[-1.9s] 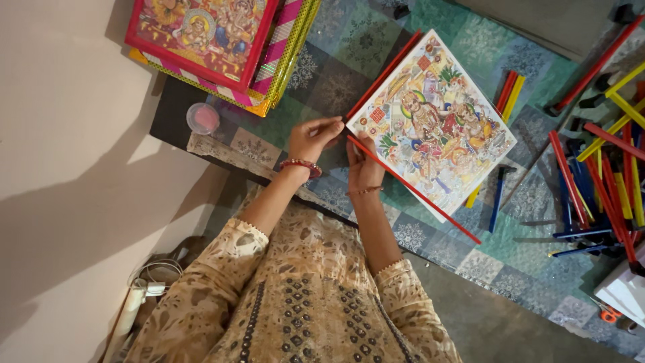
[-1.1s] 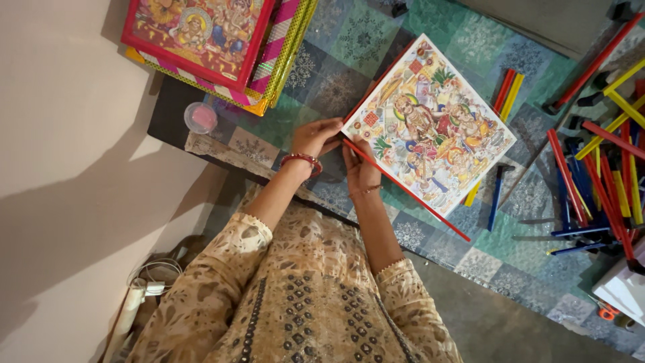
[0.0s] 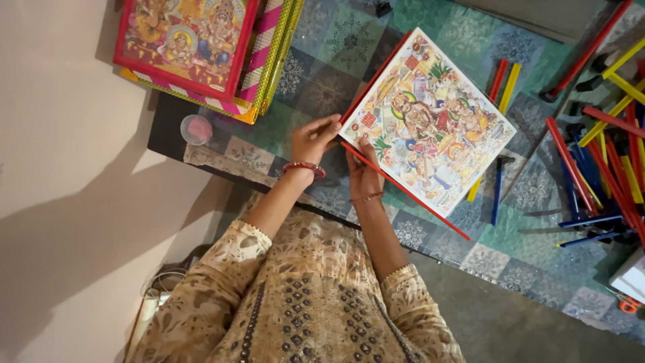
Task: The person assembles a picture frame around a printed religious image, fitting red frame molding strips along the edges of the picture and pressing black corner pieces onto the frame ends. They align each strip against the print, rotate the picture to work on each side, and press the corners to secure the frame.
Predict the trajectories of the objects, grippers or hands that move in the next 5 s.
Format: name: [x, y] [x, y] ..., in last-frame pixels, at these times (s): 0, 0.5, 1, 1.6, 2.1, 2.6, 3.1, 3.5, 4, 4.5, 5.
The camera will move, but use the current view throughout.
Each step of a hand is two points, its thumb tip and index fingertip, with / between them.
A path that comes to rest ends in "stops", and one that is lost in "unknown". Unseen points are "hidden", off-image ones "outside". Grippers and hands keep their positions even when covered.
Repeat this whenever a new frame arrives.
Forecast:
white-bordered religious print: [427, 123] [428, 127] [430, 132] [426, 126] [420, 121] [412, 124] [411, 128] [412, 128] [410, 133] [415, 131] [415, 130]
L-shaped red frame molding: [405, 191] [405, 194] [404, 197] [396, 185] [386, 173] [371, 172] [366, 175] stops
left hand: [339, 121]/[340, 112] [339, 129]/[341, 118] [339, 138]/[343, 124] [343, 124]/[343, 106] [340, 113]/[341, 96] [325, 103]/[332, 97] [321, 109]/[327, 101] [323, 111]/[327, 102] [320, 112]/[321, 107] [323, 110]/[327, 106] [322, 116]/[326, 111]
right hand: [366, 138]/[364, 135] [366, 141]/[363, 138] [364, 146]/[361, 143] [431, 205]/[400, 190] [439, 179]/[449, 166] [424, 188]/[448, 175] [423, 193]/[449, 180] [422, 192]/[450, 180] [417, 198]/[445, 184] [423, 195]/[445, 180] [419, 196]/[445, 178]

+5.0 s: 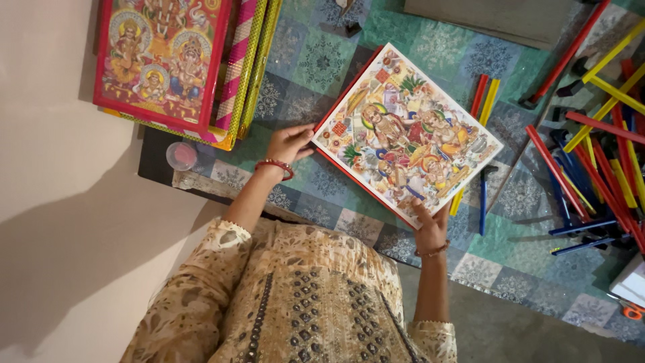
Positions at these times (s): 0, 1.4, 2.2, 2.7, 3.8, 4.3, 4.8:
L-shaped red frame molding: [364, 187] [365, 185] [372, 187] [378, 191] [373, 182] [381, 182] [380, 183]
left hand: [314, 129]/[317, 123] [316, 128]/[318, 118] [327, 138]/[324, 123] [331, 143]/[327, 128] [317, 125]/[323, 114] [320, 130]/[325, 116] [322, 133]/[324, 116]
right hand: [416, 203]/[442, 183] [411, 200]/[436, 176] [432, 92]/[443, 77] [405, 70]/[399, 51] [444, 190]/[443, 190] [443, 193]/[452, 182] [435, 193]/[464, 175]

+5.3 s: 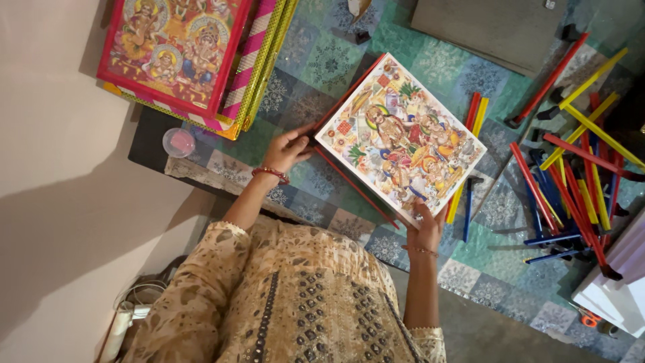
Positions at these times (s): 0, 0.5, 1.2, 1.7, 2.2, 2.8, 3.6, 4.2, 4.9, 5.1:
white-bordered religious print: [400, 140] [401, 142] [400, 140] [398, 140] [403, 141] [403, 142] [406, 140] [409, 135] stops
L-shaped red frame molding: [356, 188] [359, 192] [358, 191] [355, 186] [359, 188] [371, 198] [367, 185] [369, 179] stops
left hand: [309, 135]/[314, 121] [307, 135]/[312, 123] [314, 137]/[315, 128] [309, 127]/[311, 124] [303, 121]/[310, 120] [312, 129]/[319, 126] [318, 125]/[321, 120] [330, 132]/[324, 115] [333, 125]/[329, 109] [329, 121]/[325, 104]
right hand: [420, 201]/[443, 188] [418, 203]/[439, 190] [417, 198]/[435, 187] [413, 202]/[433, 189] [425, 201]/[444, 185] [422, 202]/[442, 188] [417, 199]/[444, 185] [416, 205]/[411, 197] [439, 211]/[425, 194] [422, 210]/[427, 194]

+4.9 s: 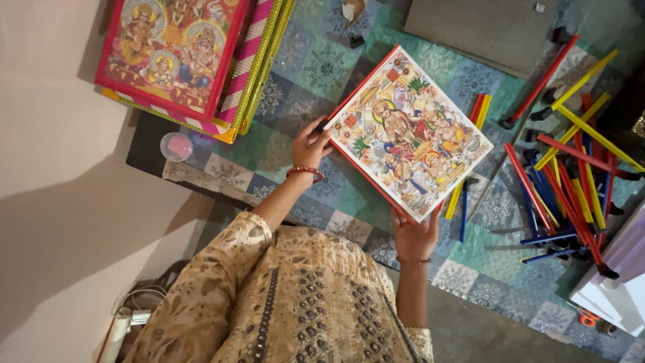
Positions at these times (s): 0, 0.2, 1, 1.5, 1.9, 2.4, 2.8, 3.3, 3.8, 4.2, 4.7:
L-shaped red frame molding: [371, 182] [366, 182] [364, 179] [377, 176] [381, 169] [379, 172] [379, 181] [383, 193] [388, 193] [386, 187] [385, 185]
left hand: [330, 129]/[325, 113] [326, 124]/[321, 108] [327, 124]/[323, 105] [327, 119]/[330, 110] [335, 124]/[335, 112] [345, 130]/[333, 113] [343, 135]/[334, 115] [343, 150]/[332, 130] [347, 152]/[337, 132] [348, 145]/[338, 126] [345, 143]/[335, 121]
right hand: [437, 213]/[422, 196] [420, 212]/[425, 196] [415, 207]/[426, 192] [448, 208]/[435, 189] [434, 196]/[427, 188] [422, 199]/[411, 193] [466, 144]/[474, 135] [426, 86]/[430, 77] [427, 89]/[430, 78] [457, 132]/[483, 119] [438, 194]/[455, 193]

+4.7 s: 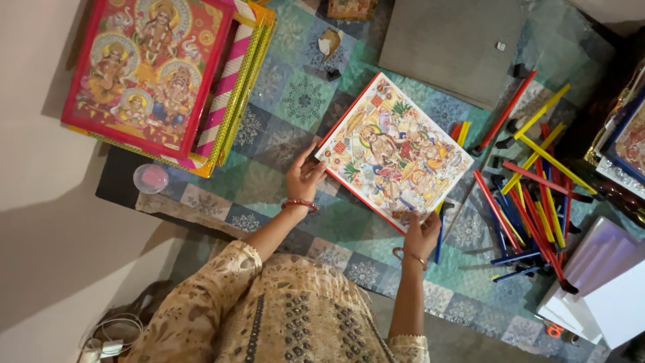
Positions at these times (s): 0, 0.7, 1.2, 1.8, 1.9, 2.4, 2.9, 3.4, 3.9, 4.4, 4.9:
white-bordered religious print: [394, 153] [395, 156] [398, 154] [395, 153] [396, 154] [398, 155] [391, 161] [371, 162] [364, 158] [361, 150] [362, 151]
L-shaped red frame molding: [365, 202] [362, 203] [364, 201] [360, 201] [362, 201] [365, 203] [359, 209] [343, 216] [342, 211] [341, 203] [341, 205]
red molding strip: [457, 132] [457, 132] [457, 132] [457, 132] [457, 132] [457, 132] [457, 132] [457, 132] [457, 132] [433, 185] [441, 171]
yellow molding strip: [464, 134] [464, 134] [464, 134] [464, 134] [464, 134] [464, 134] [464, 134] [464, 134] [464, 134] [441, 170] [444, 162]
blue molding strip with black corner: [439, 240] [439, 240] [439, 240] [439, 240] [439, 240] [439, 240] [439, 240] [439, 240] [439, 240] [461, 236] [476, 233]
left hand: [325, 162]/[315, 140] [309, 154]/[314, 145] [321, 165]/[317, 148] [312, 162]/[312, 151] [315, 161]/[316, 151] [318, 160]/[322, 153] [313, 169]/[312, 164] [296, 175]/[292, 168] [295, 172]/[292, 149] [297, 164]/[292, 141] [295, 165]/[291, 142]
right hand: [416, 209]/[432, 207] [429, 211]/[434, 206] [423, 202]/[444, 202] [425, 205]/[439, 202] [428, 205]/[437, 199] [433, 206]/[442, 199] [429, 209]/[439, 202] [409, 202]/[420, 197] [408, 230]/[411, 213] [442, 201]/[446, 196] [447, 188]/[456, 186]

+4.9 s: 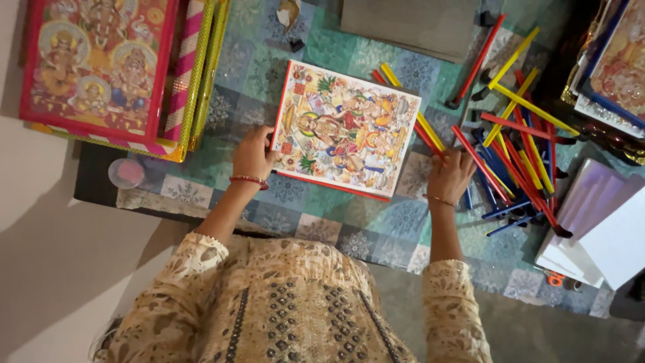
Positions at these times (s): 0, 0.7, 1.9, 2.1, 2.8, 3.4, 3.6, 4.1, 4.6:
white-bordered religious print: [346, 130] [346, 139] [363, 152] [364, 151] [368, 155] [372, 157] [371, 161] [378, 158] [381, 160]
L-shaped red frame molding: [332, 187] [334, 195] [356, 207] [357, 209] [360, 212] [355, 213] [355, 212] [357, 206] [361, 210]
red molding strip: [421, 133] [450, 90] [413, 61] stops
yellow molding strip: [423, 124] [437, 100] [422, 81] stops
blue molding strip with black corner: [468, 195] [490, 201] hidden hidden hidden hidden hidden hidden hidden
black corner piece: [296, 45] [296, 45] [313, 68] [321, 68] [396, 82] hidden hidden hidden hidden
left hand: [281, 152]/[273, 130] [282, 162]/[275, 141] [308, 164]/[299, 134] [314, 139]/[302, 116] [330, 134]/[307, 122] [340, 136]/[330, 118] [341, 140]/[334, 125] [333, 126]/[332, 116] [334, 132]/[329, 118]
right hand: [436, 157]/[444, 153] [469, 148]/[478, 145] [326, 83]/[335, 81] [338, 80]/[344, 76] [416, 99]/[422, 89] [390, 114]/[401, 84] [370, 111]/[362, 90] [365, 117]/[356, 99] [361, 116]/[356, 102]

